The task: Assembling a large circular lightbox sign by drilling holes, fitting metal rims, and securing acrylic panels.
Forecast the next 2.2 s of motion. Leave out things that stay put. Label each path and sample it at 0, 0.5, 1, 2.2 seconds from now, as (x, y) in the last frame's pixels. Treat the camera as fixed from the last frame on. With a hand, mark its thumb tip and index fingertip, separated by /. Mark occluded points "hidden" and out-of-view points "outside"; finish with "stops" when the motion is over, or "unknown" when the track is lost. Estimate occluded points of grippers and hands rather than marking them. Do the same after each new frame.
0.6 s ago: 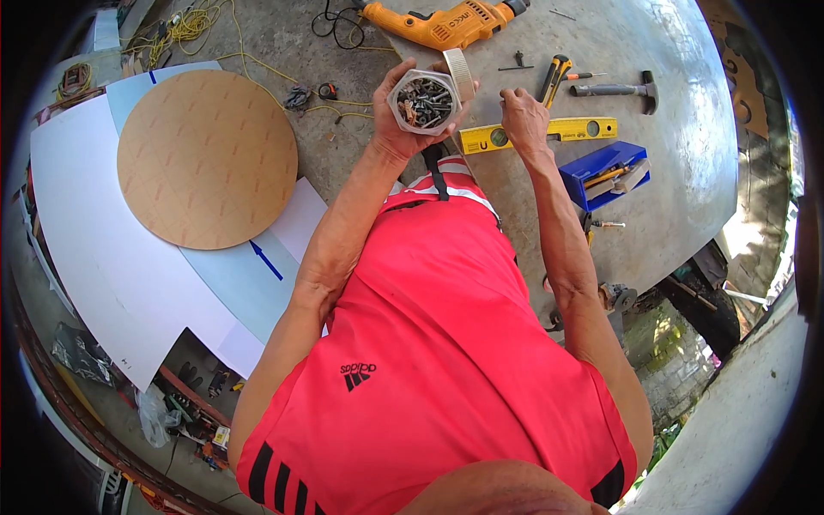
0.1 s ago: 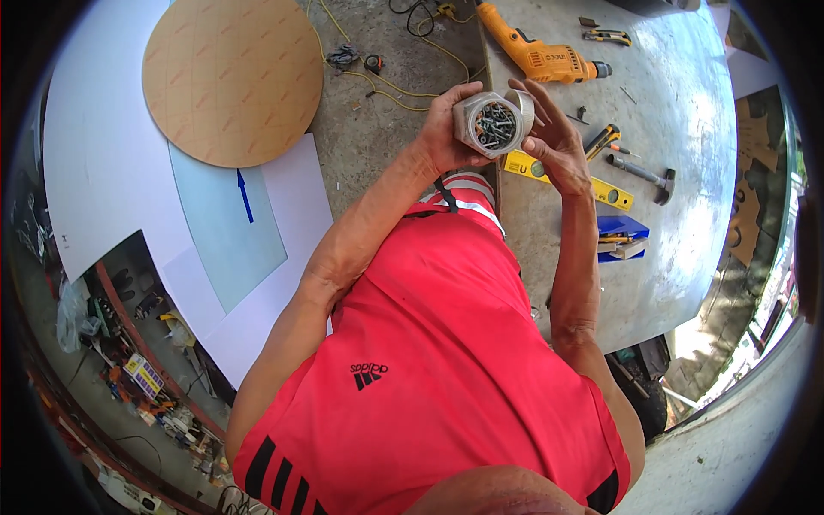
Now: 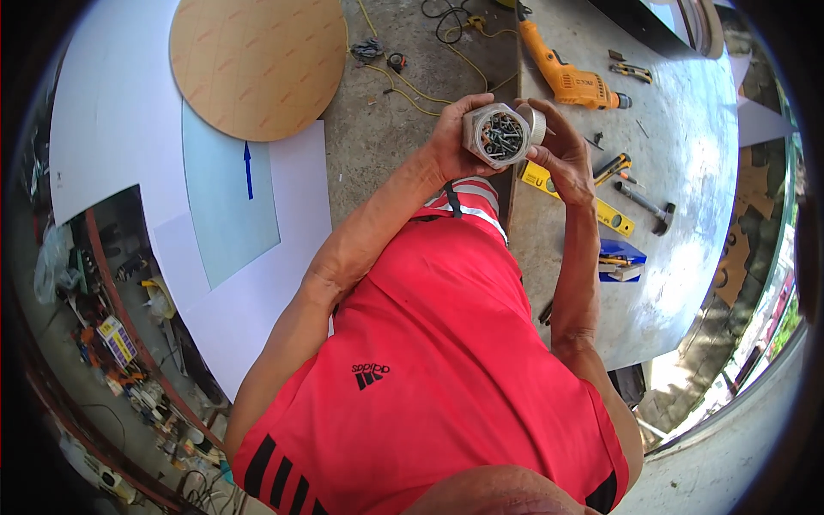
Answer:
clear jar of screws: (497, 135) (287, 234) (216, 339) (241, 443)
round whitish jar lid: (534, 125) (266, 253) (201, 347) (229, 446)
left hand: (483, 94)/(520, 117) (256, 223)/(276, 204) (205, 345)/(204, 328) (251, 451)/(237, 432)
right hand: (526, 152)/(529, 98) (283, 252)/(238, 247) (208, 348)/(187, 345) (230, 449)/(224, 448)

